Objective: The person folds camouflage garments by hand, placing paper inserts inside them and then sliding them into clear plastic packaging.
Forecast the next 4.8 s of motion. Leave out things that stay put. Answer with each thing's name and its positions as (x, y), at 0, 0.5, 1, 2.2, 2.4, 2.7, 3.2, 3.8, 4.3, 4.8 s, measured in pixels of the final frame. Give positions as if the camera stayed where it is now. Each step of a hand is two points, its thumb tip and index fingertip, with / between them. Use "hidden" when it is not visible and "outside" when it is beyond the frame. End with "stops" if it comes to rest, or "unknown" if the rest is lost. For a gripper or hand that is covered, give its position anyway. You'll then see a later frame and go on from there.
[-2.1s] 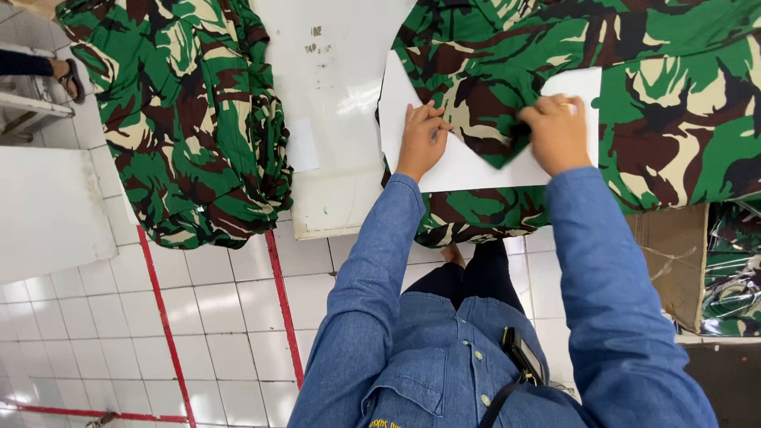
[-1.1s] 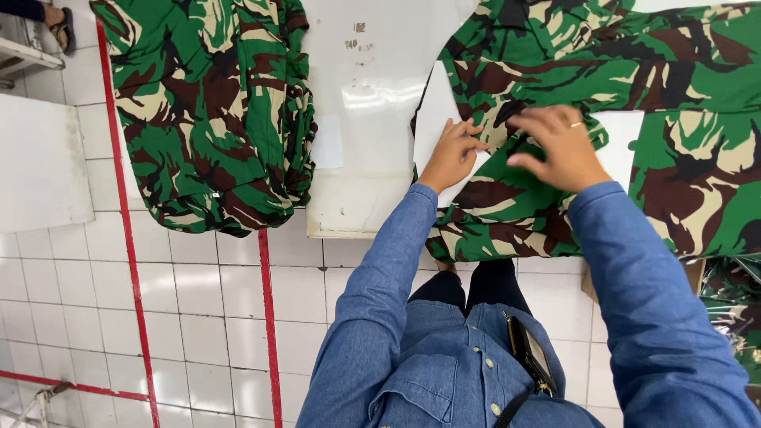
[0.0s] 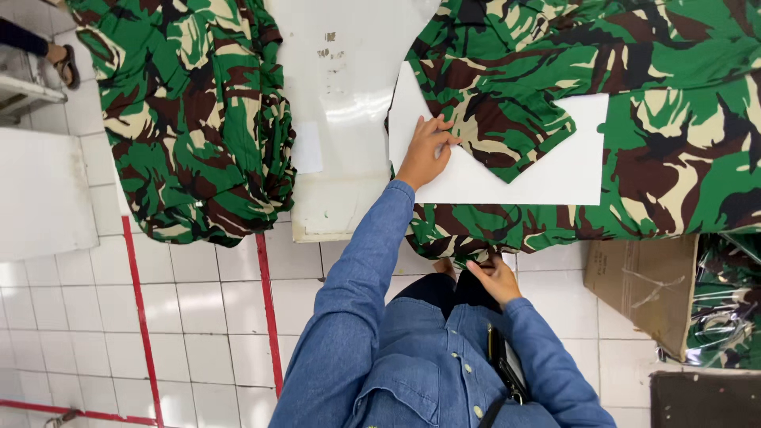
camouflage shirt: (571, 125) (535, 132) (557, 109) (569, 113) (556, 112) (540, 104) (524, 105) (544, 103) (604, 118) (616, 118)
white paper insert: (493, 166) (417, 123) (403, 132) (394, 140) (394, 146) (401, 135) (402, 131) (396, 119) (553, 132) (553, 132)
small white plastic clip: hidden hidden hidden hidden hidden outside (424, 130) hidden hidden hidden
left hand: (453, 148)/(464, 147) (455, 146)/(463, 143) (442, 113)/(429, 113) (435, 144)/(431, 147) (435, 142)/(427, 146) (438, 134)/(418, 140) (438, 139)/(413, 138) (439, 127)/(405, 127) (546, 187)/(528, 173) (539, 151)/(522, 156)
right hand: (460, 264)/(478, 255) (542, 94)/(551, 74) (460, 154)/(461, 141) outside outside (464, 7)/(464, 9) (440, 125)/(428, 131) (427, 129)/(424, 133) (563, 215)/(563, 187) outside

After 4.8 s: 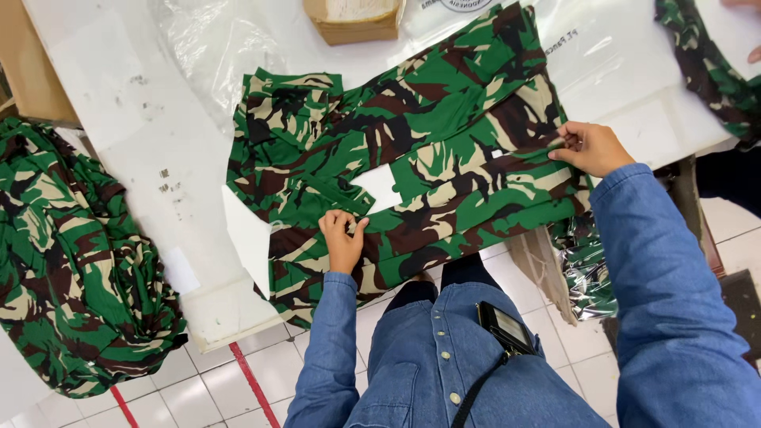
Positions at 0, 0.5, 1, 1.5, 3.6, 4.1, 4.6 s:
camouflage shirt: (416, 178) (417, 169) (418, 169) (410, 169) (341, 166) (398, 149) (408, 177)
white paper insert: (378, 188) (378, 188) (378, 188) (378, 188) (339, 135) (374, 113) (371, 115)
left hand: (366, 222)/(354, 230) (371, 172)/(374, 159) (356, 176)/(373, 180) (353, 201)/(355, 183) (354, 178)/(342, 180) (349, 161)/(355, 167) (338, 158)/(340, 164)
right hand: (549, 162)/(557, 148) (539, 77)/(536, 73) (515, 114)/(524, 99) (541, 143)/(539, 135) unknown

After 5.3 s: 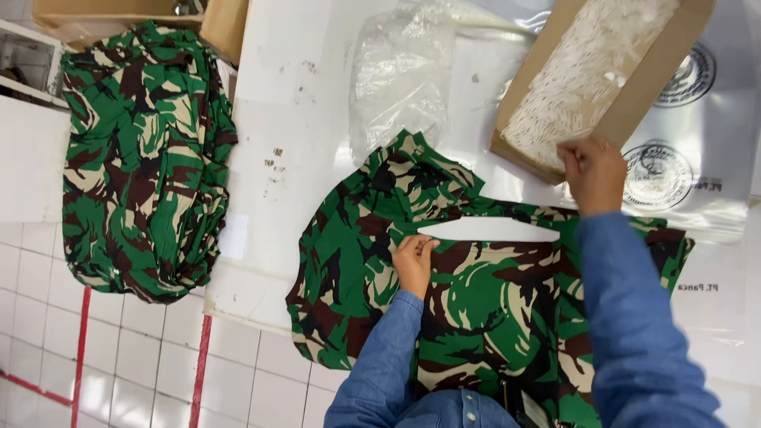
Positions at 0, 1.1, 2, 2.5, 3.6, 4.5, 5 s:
camouflage shirt: (487, 303) (477, 311) (486, 308) (480, 300) (469, 309) (477, 305) (478, 302)
white paper insert: (487, 229) (513, 235) (493, 232) (496, 232) (460, 235) (467, 232) (478, 238)
small white plastic clip: hidden (429, 238) (429, 246) hidden (417, 257) stops
small white plastic clip: hidden hidden hidden (587, 166) (524, 244) (529, 253) (534, 258)
left hand: (434, 245)/(432, 245) (434, 243)/(436, 242) (431, 244)/(431, 244) (462, 251)/(466, 239) (524, 252)/(523, 251) (527, 248)/(528, 238) (430, 337)/(408, 319)
right hand: (562, 155)/(562, 153) (432, 234)/(431, 237) (561, 146)/(564, 137) (586, 170)/(588, 169) (526, 247)/(527, 243) (540, 250)/(545, 250) (507, 311)/(509, 281)

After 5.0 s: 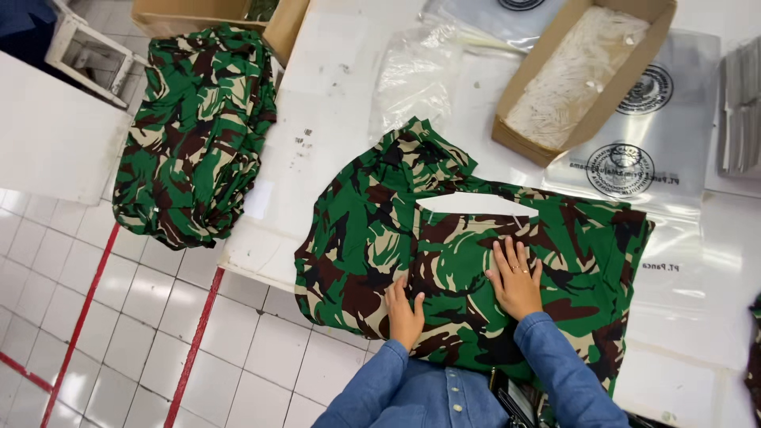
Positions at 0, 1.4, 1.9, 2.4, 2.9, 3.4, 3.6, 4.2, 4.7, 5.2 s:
clear printed plastic bag: (630, 155) hidden (436, 244) (406, 219) (406, 211) (392, 143) (364, 113) (432, 156) (447, 144) (461, 156)
left hand: (421, 294)/(402, 279) (478, 299)/(466, 260) (377, 253)/(379, 249) (457, 293)/(438, 268) (435, 289)/(441, 287) (361, 210)/(335, 192) (386, 211)/(356, 189) (408, 245)/(415, 232) (421, 232)/(420, 238) (419, 250)/(419, 255)

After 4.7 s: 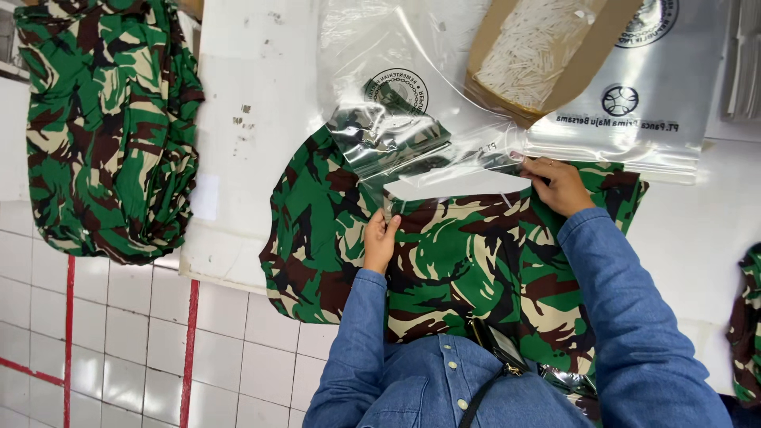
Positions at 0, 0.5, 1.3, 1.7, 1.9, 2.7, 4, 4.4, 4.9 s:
camouflage shirt: (455, 262) (453, 256) (455, 251) (454, 244) (452, 247) (455, 254) (457, 236) (458, 249) (456, 251)
clear printed plastic bag: (422, 107) (440, 121) (455, 247) (454, 243) (452, 246) (456, 248) (457, 232) (458, 247) (456, 250)
left hand: (399, 214)/(398, 221) (398, 232)/(398, 237) (411, 325)/(409, 330) (405, 327)/(405, 321) (405, 326)/(408, 322) (384, 337)/(387, 327) (408, 341)/(410, 335) (404, 340)/(405, 342) (399, 341)/(402, 343)
right hand: (521, 179)/(514, 161) (523, 238)/(517, 227) (516, 320)/(522, 309) (481, 334)/(490, 323) (404, 341)/(404, 337) outside (493, 341)/(490, 334) (525, 342)/(525, 344) (538, 377)/(546, 357)

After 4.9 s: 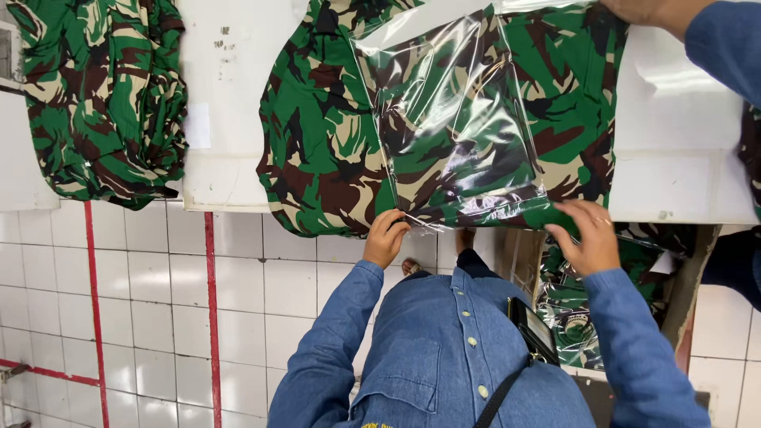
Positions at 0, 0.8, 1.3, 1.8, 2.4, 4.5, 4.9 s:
camouflage shirt: (452, 119) (444, 98) (435, 111) outside outside stops
clear printed plastic bag: (452, 117) (442, 91) (433, 108) outside outside stops
white paper insert: hidden hidden hidden hidden hidden (446, 132) (401, 133)
left hand: (406, 225)/(410, 226) (398, 184)/(393, 191) (384, 133)/(365, 135) outside (396, 41)/(386, 13) (254, 172)/(259, 165) (277, 126)/(280, 124)
right hand: (553, 238)/(558, 217) (523, 153)/(546, 161) (493, 155)/(501, 114) (502, 118)/(514, 86) (592, 20)/outside (499, 91)/(506, 108) (452, 85)/(459, 76)

